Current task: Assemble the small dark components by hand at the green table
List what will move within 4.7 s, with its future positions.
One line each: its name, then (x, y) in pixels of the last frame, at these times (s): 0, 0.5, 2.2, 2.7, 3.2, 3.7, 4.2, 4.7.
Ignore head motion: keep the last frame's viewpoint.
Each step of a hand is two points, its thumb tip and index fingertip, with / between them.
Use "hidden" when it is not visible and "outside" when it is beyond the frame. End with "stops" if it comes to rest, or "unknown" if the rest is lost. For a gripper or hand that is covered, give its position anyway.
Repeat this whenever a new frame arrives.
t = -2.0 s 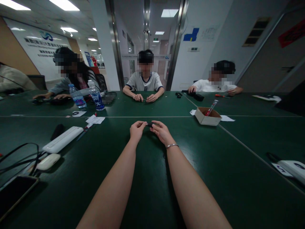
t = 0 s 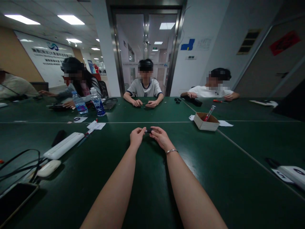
left hand: (145, 128)/(145, 132) (146, 128)/(145, 127) (147, 124)/(148, 126) unknown

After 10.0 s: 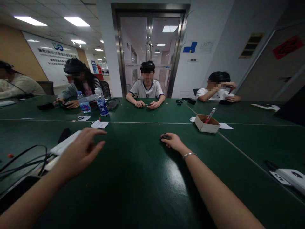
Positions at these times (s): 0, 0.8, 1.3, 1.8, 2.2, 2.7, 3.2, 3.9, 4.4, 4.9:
small black USB drive: (164, 135) (151, 132) stops
right hand: (162, 141)/(161, 137) (151, 134)/(151, 130) (153, 131)/(154, 128) (152, 132)/(153, 128) (153, 133)/(153, 128) (153, 134)/(153, 128) (152, 134)/(152, 129) (153, 129)/(154, 129) (152, 130)/(153, 129) (152, 132)/(153, 128)

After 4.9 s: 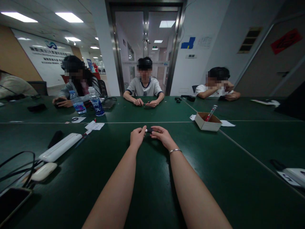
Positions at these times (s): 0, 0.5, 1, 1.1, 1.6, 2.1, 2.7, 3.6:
left hand: (146, 126)/(145, 135) (145, 126)/(144, 137) (145, 127)/(147, 132) (146, 128)/(147, 127) (147, 129)/(147, 131) (146, 127)/(146, 134) (148, 129)/(146, 133) (149, 129)/(147, 132)

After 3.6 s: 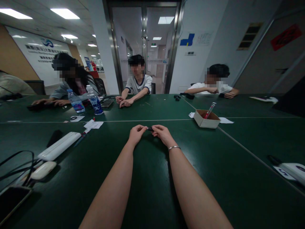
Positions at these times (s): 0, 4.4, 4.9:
left hand: (147, 127)/(146, 130) (146, 136)/(149, 133) (149, 132)/(153, 129)

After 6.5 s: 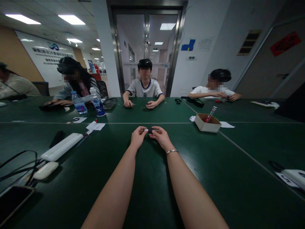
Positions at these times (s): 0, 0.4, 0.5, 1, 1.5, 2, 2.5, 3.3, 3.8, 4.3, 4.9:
left hand: (147, 131)/(147, 129) (147, 130)/(147, 130) (147, 130)/(147, 130) (147, 129)/(146, 132) (146, 127)/(145, 136) (146, 127)/(145, 135) (147, 128)/(146, 134) (145, 126)/(144, 136) (146, 127)/(145, 135) (147, 128)/(147, 129) (146, 127)/(145, 133)

